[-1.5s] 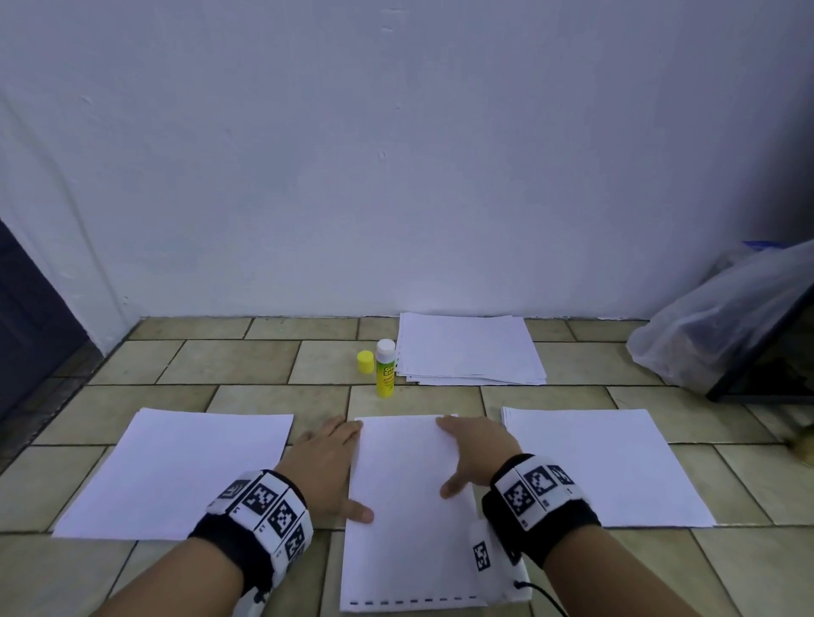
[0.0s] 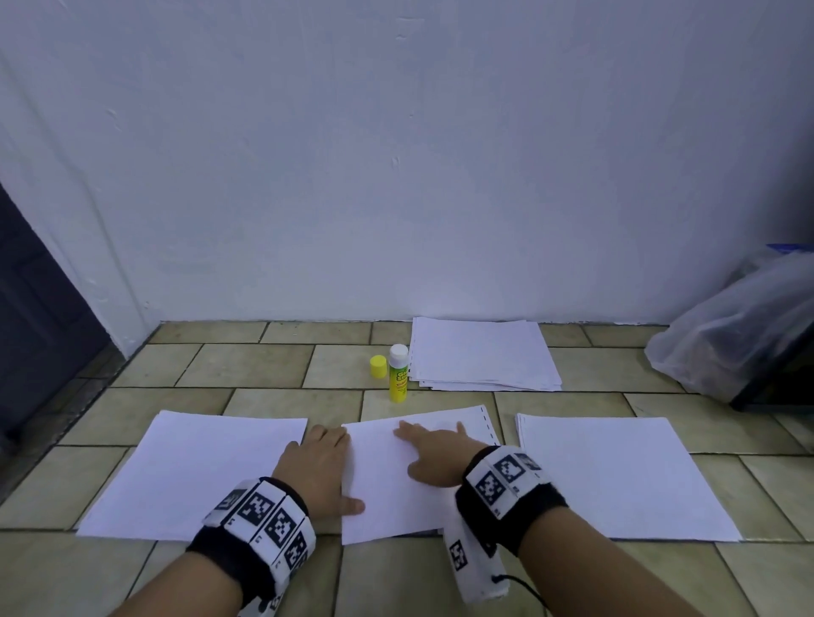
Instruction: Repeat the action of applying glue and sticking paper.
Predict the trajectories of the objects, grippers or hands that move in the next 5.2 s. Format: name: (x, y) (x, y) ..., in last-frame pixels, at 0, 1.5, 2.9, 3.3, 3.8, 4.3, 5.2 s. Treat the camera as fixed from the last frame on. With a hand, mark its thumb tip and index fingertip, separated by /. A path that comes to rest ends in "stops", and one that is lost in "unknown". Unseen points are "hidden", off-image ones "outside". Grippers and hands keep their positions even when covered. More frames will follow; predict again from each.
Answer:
white perforated paper sheet: (420, 473) (423, 503) (422, 481) (424, 480) (427, 480) (425, 480) (449, 456)
left hand: (367, 494)/(348, 422) (385, 502)/(368, 433) (381, 536)/(359, 426) (357, 509)/(363, 427) (344, 539)/(357, 422) (342, 538)/(349, 420) (352, 537)/(350, 420)
right hand: (414, 461)/(394, 423) (410, 486)/(374, 436) (452, 477)/(424, 425) (485, 488)/(474, 428) (499, 536)/(474, 421) (499, 529)/(474, 409) (508, 480)/(484, 447)

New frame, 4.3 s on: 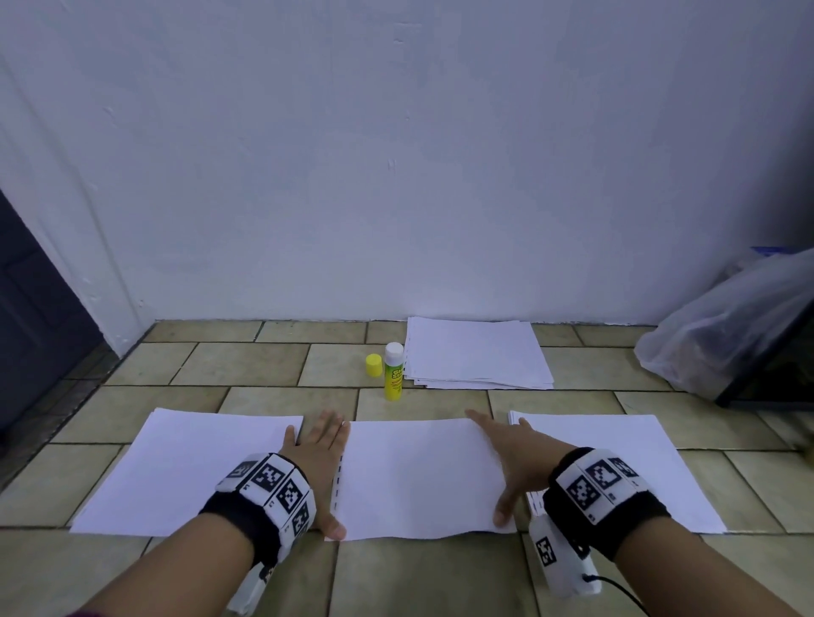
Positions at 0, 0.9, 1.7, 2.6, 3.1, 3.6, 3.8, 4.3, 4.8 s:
white perforated paper sheet: (420, 476) (443, 451) (475, 343) (475, 349) stops
white perforated paper sheet: (188, 468) (188, 468) (188, 468) (188, 468) (188, 468) (193, 463) (187, 460) (355, 480) (382, 482)
left hand: (338, 534)/(344, 418) (347, 533)/(345, 418) (347, 536)/(344, 416) (345, 541)/(345, 415) (352, 530)/(342, 420) (265, 519)/(242, 489) (231, 503)/(230, 471) (422, 500)/(423, 473) (407, 536)/(418, 455)
right hand: (493, 523)/(468, 407) (501, 475)/(478, 442) (525, 344)/(508, 338) (502, 357)/(517, 337) (554, 464)/(537, 453) (550, 463)/(531, 442) (548, 466)/(530, 442) (536, 452)/(522, 434) (455, 412)/(455, 394)

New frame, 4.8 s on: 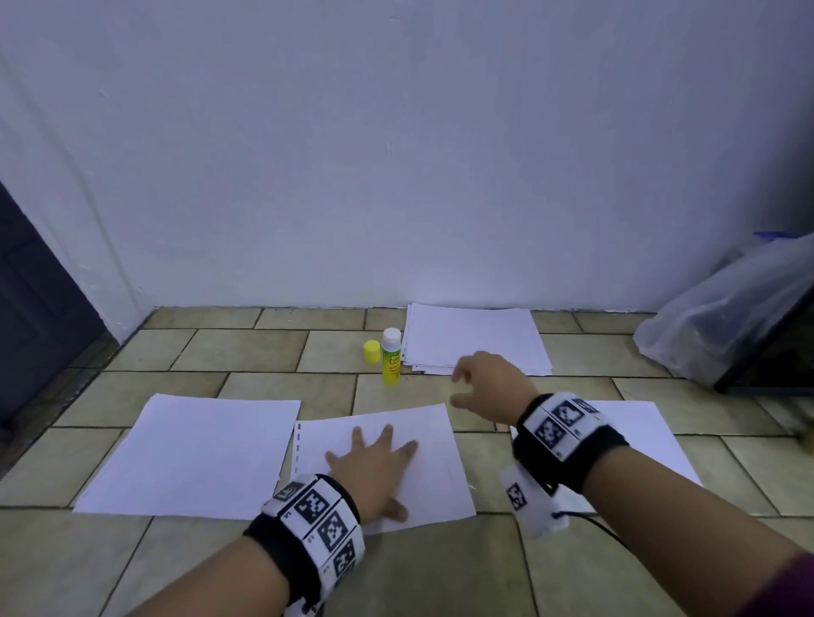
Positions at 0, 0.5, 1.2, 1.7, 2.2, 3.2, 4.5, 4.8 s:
white perforated paper sheet: (379, 466) (379, 467) (390, 452) (393, 449) (395, 455) (410, 464) (395, 465) (393, 466)
yellow glue stick: (392, 357) (397, 359) (450, 366) (468, 420) (493, 408) (407, 365) (453, 365) (429, 369)
left hand: (403, 517)/(416, 440) (405, 514)/(414, 441) (426, 491)/(423, 423) (425, 491)/(419, 433) (402, 467)/(421, 432) (406, 489)/(396, 420) (404, 490)/(407, 436) (405, 488)/(407, 434)
right hand: (453, 397)/(453, 379) (395, 364)/(404, 354) (443, 379)/(448, 365) (461, 433)/(461, 414) (488, 405)/(490, 405) (408, 375)/(403, 357) (445, 364)/(455, 359) (423, 372)/(432, 358)

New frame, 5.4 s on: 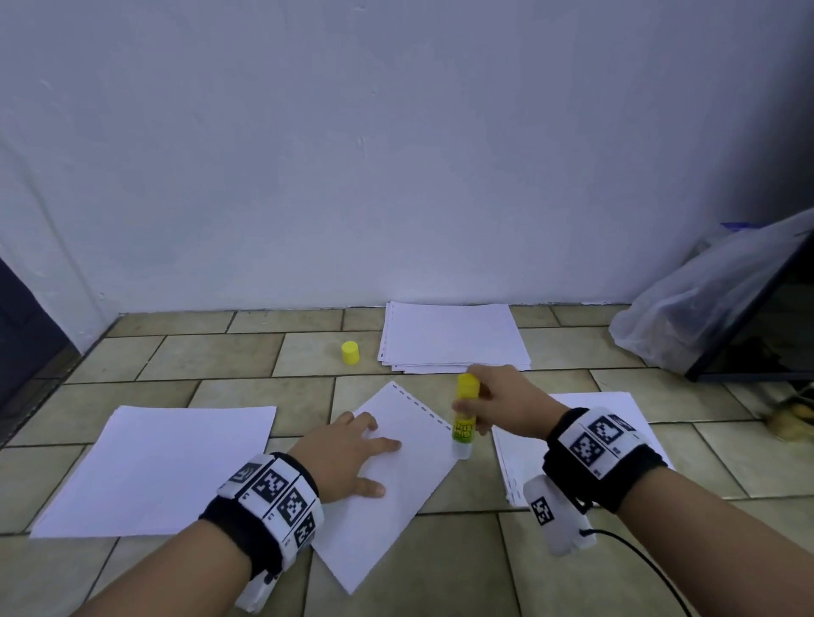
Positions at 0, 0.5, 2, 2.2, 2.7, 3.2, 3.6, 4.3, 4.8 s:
white perforated paper sheet: (374, 473) (388, 476) (399, 454) (398, 453) (390, 449) (401, 449) (401, 449) (401, 449) hidden
white perforated paper sheet: (579, 439) (579, 439) (579, 439) (579, 439) (579, 439) (579, 439) (577, 443) (586, 389) (418, 449)
yellow glue stick: (466, 415) (438, 370) (485, 349) (426, 350) (365, 359) stops
left hand: (389, 485)/(407, 435) (383, 490)/(377, 426) (354, 459)/(354, 422) (336, 457)/(350, 416) (346, 459)/(338, 413) (340, 448)/(337, 414) (341, 482)/(343, 417) (343, 481)/(342, 416) (346, 487)/(344, 418)
right hand: (452, 402)/(470, 401) (434, 355)/(446, 360) (490, 362)/(483, 352) (418, 362)/(417, 348) (363, 371)/(360, 340) (471, 403)/(489, 373) (537, 481)/(549, 408) (580, 372)/(588, 392) (376, 440)/(389, 433)

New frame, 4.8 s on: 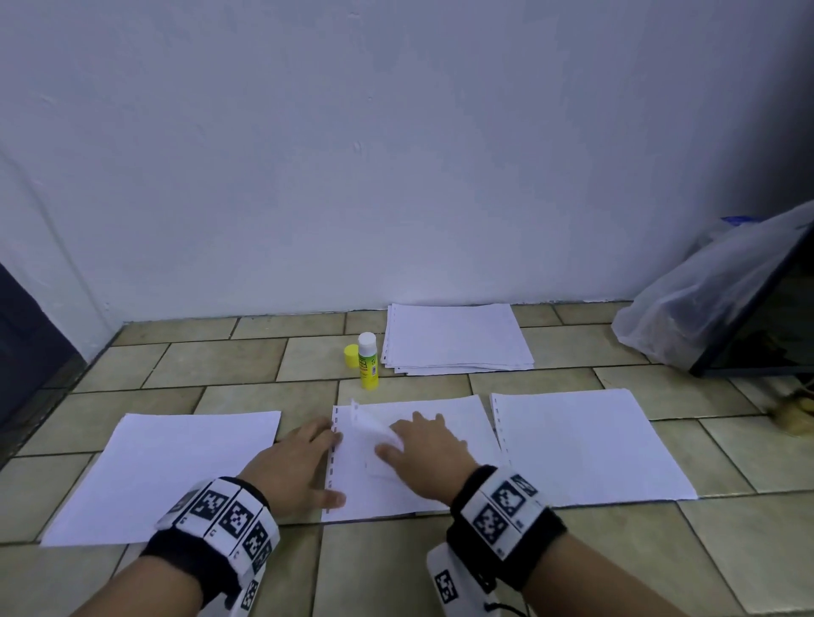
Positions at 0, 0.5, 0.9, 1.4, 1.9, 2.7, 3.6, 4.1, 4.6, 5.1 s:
white perforated paper sheet: (420, 452) (415, 448) (414, 449) (415, 450) (411, 452) (408, 458) (409, 453) (406, 458) (382, 505) (376, 514)
left hand: (352, 491)/(348, 422) (354, 489)/(346, 426) (352, 489)/(345, 426) (352, 491)/(346, 424) (338, 501)/(341, 415) (329, 497)/(334, 417) (343, 494)/(342, 415) (341, 493)/(343, 418) (369, 469)/(364, 434) (365, 495)/(362, 419)
right hand: (380, 443)/(393, 436) (363, 440)/(385, 431) (363, 444)/(385, 434) (364, 448)/(385, 434) (360, 458)/(374, 439) (346, 467)/(374, 437) (373, 472)/(354, 415) (444, 440)/(459, 418) (429, 444)/(425, 428) (371, 485)/(367, 431)

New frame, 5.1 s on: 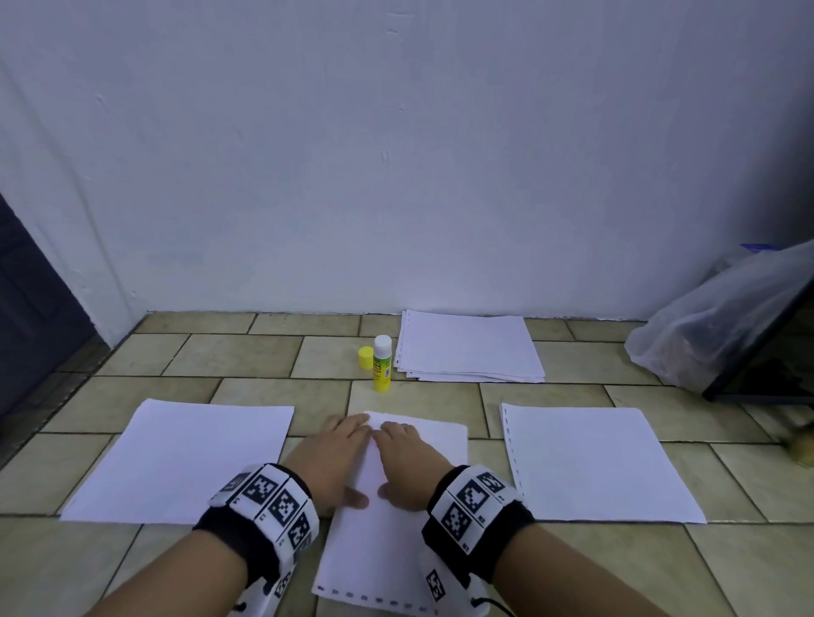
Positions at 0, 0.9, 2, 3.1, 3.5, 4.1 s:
white perforated paper sheet: (396, 505) (393, 505) (409, 475) (406, 495) (411, 500) (400, 470)
left hand: (373, 494)/(373, 420) (353, 459)/(344, 417) (353, 475)/(347, 418) (372, 473)/(364, 416) (376, 487)/(355, 428) (351, 474)/(348, 440)
right hand: (379, 485)/(377, 432) (424, 458)/(421, 441) (449, 451)/(447, 423) (394, 453)/(384, 417) (425, 452)/(439, 434) (443, 492)/(423, 428)

